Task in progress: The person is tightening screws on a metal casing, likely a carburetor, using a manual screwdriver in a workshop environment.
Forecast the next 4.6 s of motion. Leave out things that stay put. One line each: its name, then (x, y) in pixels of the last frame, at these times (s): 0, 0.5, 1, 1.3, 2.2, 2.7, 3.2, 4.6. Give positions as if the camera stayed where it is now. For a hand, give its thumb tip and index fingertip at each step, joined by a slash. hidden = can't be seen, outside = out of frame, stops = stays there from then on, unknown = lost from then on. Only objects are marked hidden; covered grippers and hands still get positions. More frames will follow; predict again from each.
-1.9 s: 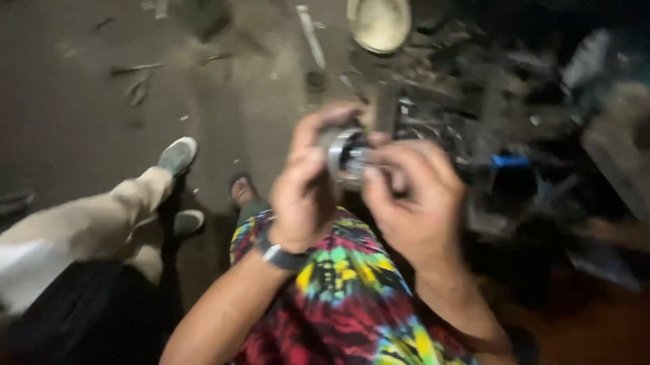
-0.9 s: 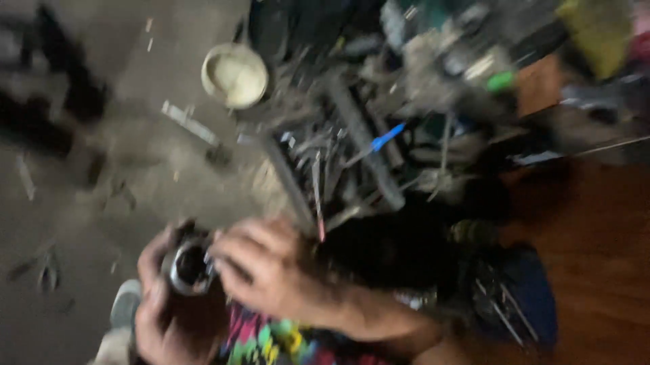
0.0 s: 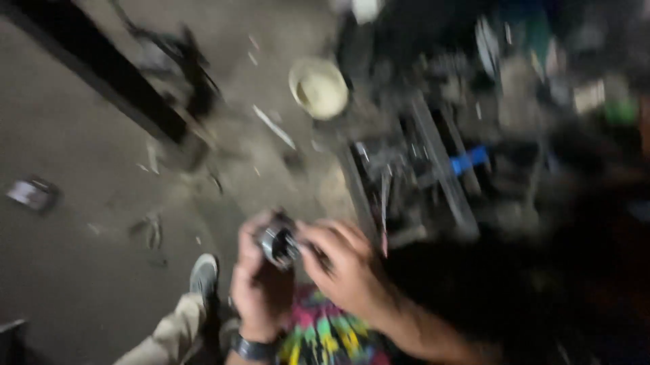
round metal casing: (278, 242) (273, 244) (273, 239) (274, 239) (275, 242) (278, 249) (276, 238) (278, 259)
small metal piece with copper wire: (292, 244) (286, 244) (289, 239) (287, 239) (287, 241) (298, 234) (308, 227) (302, 242)
left hand: (255, 250)/(269, 214) (249, 249)/(264, 218) (251, 245)/(266, 215) (250, 244)/(265, 214) (251, 244)/(266, 213) (252, 245)/(271, 213) (248, 246)/(261, 211) (289, 256)/(295, 235)
right hand: (305, 242)/(296, 227) (296, 244)/(293, 232) (299, 240)/(297, 231) (298, 239)/(295, 232) (300, 239)/(294, 235) (306, 239)/(302, 232) (323, 229)/(322, 218) (309, 243)/(313, 244)

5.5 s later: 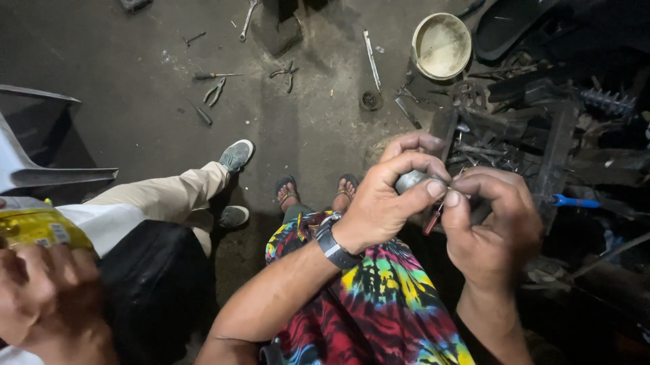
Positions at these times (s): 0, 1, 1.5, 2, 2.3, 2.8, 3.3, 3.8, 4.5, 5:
round metal casing: (411, 184) (411, 171) (405, 170) (400, 170) (399, 169) (403, 170) (404, 170) (410, 180) (410, 179) (400, 168)
small metal piece with copper wire: (453, 184) (458, 177) (452, 178) (449, 181) (435, 179) (432, 177) (427, 179) (438, 169) (423, 169) (424, 173)
left hand: (440, 186)/(445, 179) (393, 155)/(422, 139) (382, 146)/(415, 140) (377, 145)/(407, 142) (374, 144)/(400, 138) (380, 149)/(408, 139) (379, 147)/(406, 139) (403, 163)/(419, 153) (406, 157)/(419, 147) (380, 149)/(400, 136)
right hand: (455, 187)/(463, 186) (472, 185)/(472, 188) (468, 190)/(471, 194) (461, 194)/(465, 191) (453, 187)/(458, 187) (447, 183)/(450, 184) (445, 183)/(451, 182) (454, 180)/(453, 183) (438, 175)/(449, 171) (434, 179)/(439, 178)

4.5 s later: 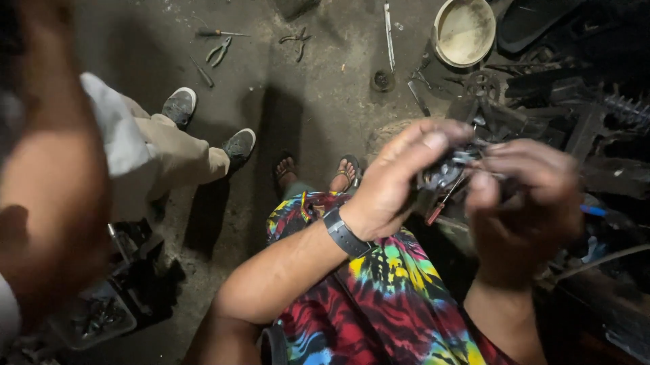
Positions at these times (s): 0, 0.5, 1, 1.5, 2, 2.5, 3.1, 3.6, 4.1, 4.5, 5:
round metal casing: (445, 168) (437, 156) (442, 151) (445, 153) (446, 153) (444, 150) (447, 157) stops
left hand: (444, 144)/(460, 134) (417, 132)/(442, 120) (421, 131)/(446, 116) (424, 138)/(448, 116) (426, 142)/(450, 120) (422, 139)/(450, 116) (426, 149)/(457, 124) stops
right hand: (484, 168)/(495, 165) (478, 172)/(484, 171) (478, 160)/(482, 161) (466, 155)/(476, 153) (471, 160)/(476, 156) (464, 168)/(485, 154) (468, 176)/(479, 168) (474, 171)/(481, 172) stops

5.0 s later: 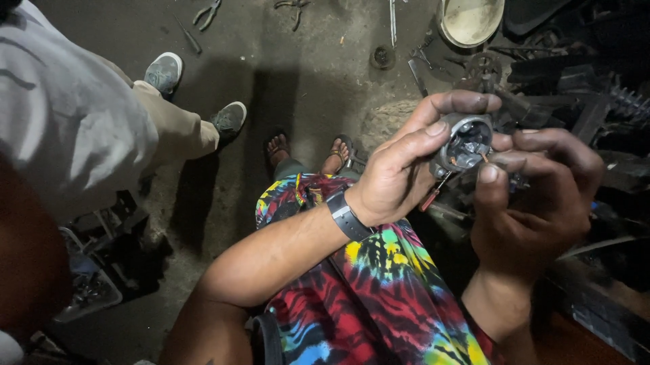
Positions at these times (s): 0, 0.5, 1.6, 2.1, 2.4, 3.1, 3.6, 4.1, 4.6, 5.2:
round metal casing: (465, 143) (465, 144) (468, 135) (461, 124) (456, 124) (448, 137) (458, 147) (455, 143) (461, 140) (462, 133)
small metal piece with copper wire: (479, 156) (480, 156) (483, 157) (462, 151) (468, 149) (463, 154) (466, 161) (466, 158) (478, 157) (475, 154)
left hand: (444, 132)/(478, 106) (443, 134)/(478, 106) (445, 125)/(471, 102) (441, 116)/(468, 78) (452, 146)/(463, 80) (469, 167)/(462, 96) (467, 176)/(472, 107) (467, 173)/(465, 99) (462, 176)/(467, 97) (464, 163)/(463, 83)
right hand: (494, 161)/(496, 162) (495, 159)/(498, 162) (487, 160)/(518, 151) (468, 178)/(493, 162) (480, 173)/(493, 167) (467, 177)/(477, 172) (503, 157)/(512, 127) (490, 161)/(503, 139) (484, 166)/(502, 159) (475, 170)/(498, 159)

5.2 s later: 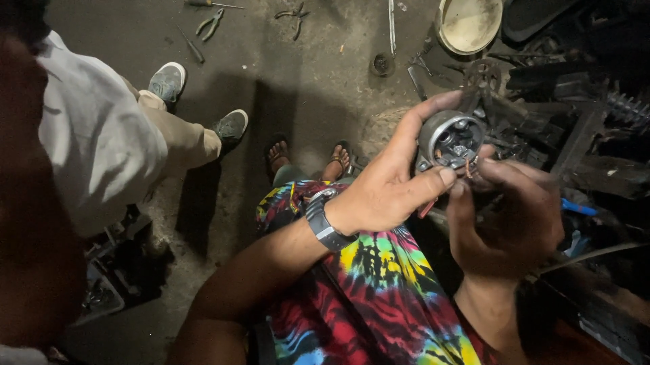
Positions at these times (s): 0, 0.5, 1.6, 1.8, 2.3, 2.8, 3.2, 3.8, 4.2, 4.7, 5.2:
round metal casing: (450, 142) (450, 139) (452, 154) (441, 152) (439, 155) (429, 155) (421, 159) (423, 164) (421, 159) (414, 158) (414, 154)
small metal piece with copper wire: (464, 162) (461, 156) (453, 172) (444, 170) (445, 171) (435, 170) (425, 175) (426, 182) (424, 176) (417, 173) (417, 168)
left hand: (452, 172)/(452, 94) (462, 179)/(452, 95) (448, 187)/(447, 103) (447, 186)/(437, 102) (437, 188)/(436, 106) (434, 183)/(419, 122) (411, 191)/(419, 119) (402, 193)/(426, 118) (406, 188)/(423, 116) (411, 187)/(417, 114) (411, 182)/(404, 119)
right hand: (464, 178)/(487, 167) (453, 182)/(469, 173) (477, 173)/(500, 150) (462, 174)/(484, 144) (460, 176)/(467, 143) (449, 179)/(463, 152) (444, 185)/(460, 156) (450, 186)/(470, 161) (433, 176)/(457, 154) (430, 177)/(450, 155) (427, 171)/(447, 151)

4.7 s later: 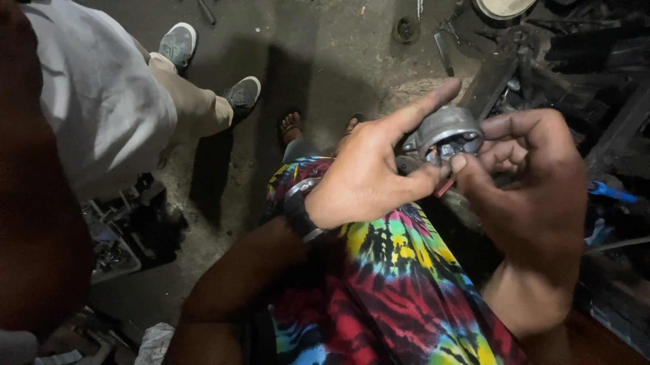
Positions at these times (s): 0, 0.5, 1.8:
left hand: (440, 168)/(455, 81) (441, 162)/(438, 87) (453, 163)/(441, 105)
right hand: (462, 157)/(489, 132) (458, 150)/(485, 128) (624, 191)/(600, 202)

